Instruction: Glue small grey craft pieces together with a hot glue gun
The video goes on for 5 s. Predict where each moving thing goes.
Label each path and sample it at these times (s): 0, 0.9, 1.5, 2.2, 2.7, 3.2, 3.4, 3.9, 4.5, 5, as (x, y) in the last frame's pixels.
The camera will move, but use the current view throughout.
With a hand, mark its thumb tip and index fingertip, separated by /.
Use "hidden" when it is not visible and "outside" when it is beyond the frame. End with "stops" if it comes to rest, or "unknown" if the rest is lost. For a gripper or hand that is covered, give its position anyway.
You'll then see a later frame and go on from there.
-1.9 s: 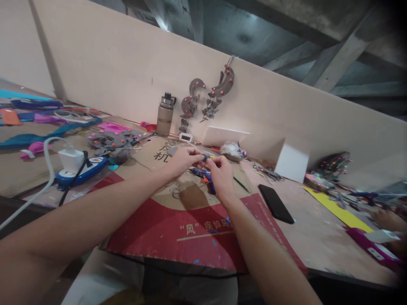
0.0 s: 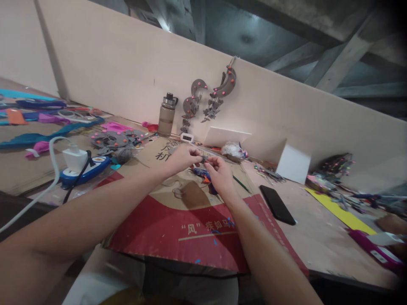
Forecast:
blue hot glue gun: (203, 174) (203, 174) (203, 174) (213, 159) (216, 152) (214, 153) (214, 153) (213, 153) (216, 160) (203, 172)
small grey craft piece with string: (205, 159) (206, 160) (167, 129) (184, 136) (190, 144) (191, 145) (191, 144) (191, 145) (189, 143) (201, 153)
left hand: (203, 160)/(202, 163) (204, 165)/(204, 167) (166, 129)/(167, 129) (184, 136)/(183, 138) (191, 143)/(189, 146) (195, 146)/(193, 149) (193, 145)/(192, 148) (195, 146)/(192, 149) (188, 143)/(188, 147) (197, 151)/(199, 152)
right hand: (207, 163)/(207, 160) (209, 164)/(207, 165) (207, 165)/(198, 175) (212, 171)/(213, 165) (210, 162)/(211, 158) (209, 163)/(210, 159) (209, 163)/(210, 155) (208, 163)/(209, 156) (211, 167)/(213, 165) (208, 160)/(213, 161)

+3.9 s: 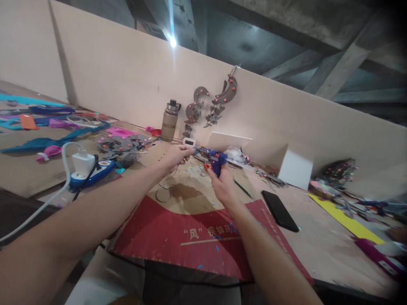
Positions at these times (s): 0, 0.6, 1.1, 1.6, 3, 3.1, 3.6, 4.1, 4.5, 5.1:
blue hot glue gun: (216, 158) (218, 165) (205, 178) stops
small grey craft piece with string: (194, 150) (192, 148) (203, 158) (208, 158) (209, 161) (209, 161) (206, 160) (211, 161) (210, 164) (210, 165)
left hand: (197, 151)/(195, 154) (191, 148)/(191, 152) (199, 156)/(202, 157) (206, 158)/(205, 161) (206, 164)/(207, 166) (206, 164)/(207, 166) (204, 160)/(203, 163) (209, 163)/(209, 164) (207, 168)/(208, 169) (208, 168)/(208, 170)
right hand: (210, 168)/(211, 161) (213, 172)/(214, 170) (210, 165)/(215, 166) (209, 162)/(210, 164) (211, 161)/(209, 168) (210, 161)/(209, 169) (208, 162)/(207, 169) (212, 162)/(212, 165) (209, 167)/(210, 169) (211, 168)/(210, 169)

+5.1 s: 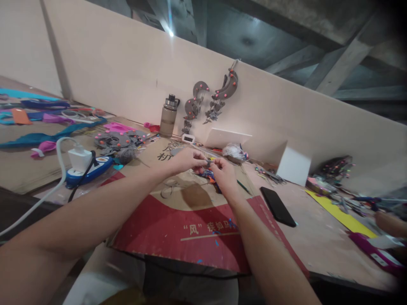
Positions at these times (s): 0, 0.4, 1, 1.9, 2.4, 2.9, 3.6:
blue hot glue gun: (208, 175) (208, 175) (208, 175) (210, 175) (220, 158) (215, 154) (215, 155)
small grey craft piece with string: (210, 162) (207, 164) (182, 141) (190, 138) (190, 142) (192, 145) (193, 145)
left hand: (207, 164)/(207, 167) (203, 169)/(205, 171) (181, 144)/(181, 145) (190, 139)/(188, 142) (190, 142)/(186, 145) (192, 147)/(187, 150) (193, 147)/(194, 150)
right hand: (210, 164)/(210, 165) (209, 169)/(208, 170) (203, 166)/(199, 169) (214, 181)/(214, 181) (216, 169)/(216, 163) (209, 166)/(209, 161) (209, 166)/(209, 160)

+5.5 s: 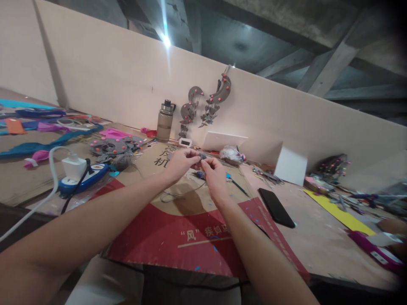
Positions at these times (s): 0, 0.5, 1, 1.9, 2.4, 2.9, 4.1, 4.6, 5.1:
blue hot glue gun: (200, 175) (200, 175) (200, 175) (200, 175) (200, 175) (200, 175) (216, 161) (214, 159) (211, 157)
small grey craft piece with string: (202, 157) (204, 158) (206, 160) (203, 163) (206, 163) (199, 164) (185, 146) (188, 150) (190, 150)
left hand: (202, 159)/(201, 160) (202, 161)/(201, 162) (204, 163)/(206, 162) (201, 164)/(200, 167) (202, 165)/(204, 164) (195, 167)/(196, 169) (186, 148)/(183, 150) (188, 150)/(185, 153) (191, 150)/(188, 153)

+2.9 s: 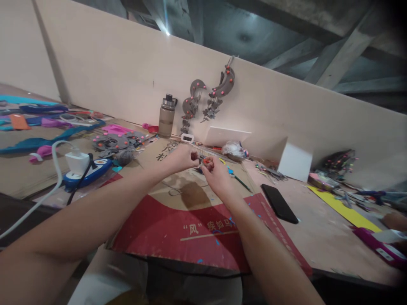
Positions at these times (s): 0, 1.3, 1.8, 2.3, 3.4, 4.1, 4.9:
blue hot glue gun: (200, 170) (218, 156) (216, 154) (214, 151) hidden (204, 176) (204, 176)
small grey craft piece with string: (201, 159) (187, 141) (190, 145) (192, 145) (190, 144) (199, 143) (209, 154)
left hand: (197, 162)/(198, 164) (188, 143)/(185, 145) (190, 145)/(187, 149) (193, 145)/(190, 148) (189, 145)/(186, 149) (197, 146)/(198, 147) (208, 157)/(209, 161)
right hand: (203, 166)/(203, 161) (215, 169)/(215, 162) unknown

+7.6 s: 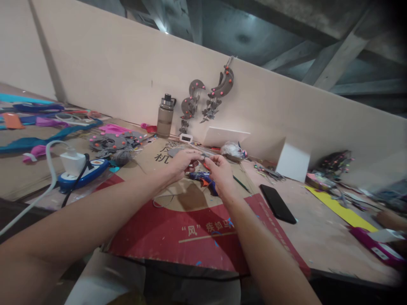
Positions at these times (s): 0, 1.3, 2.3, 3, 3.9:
blue hot glue gun: (204, 178) (204, 178) (218, 153) (213, 153) (217, 161)
small grey craft piece with string: (205, 156) (174, 132) (190, 144) stops
left hand: (204, 159)/(201, 159) (173, 134)/(172, 134) (189, 145)/(188, 147) (192, 145)/(191, 149) (188, 144)/(189, 146)
right hand: (206, 158)/(208, 161) (213, 164)/(210, 168) (212, 163)/(213, 155) (209, 164)/(212, 152) (210, 168)/(213, 166)

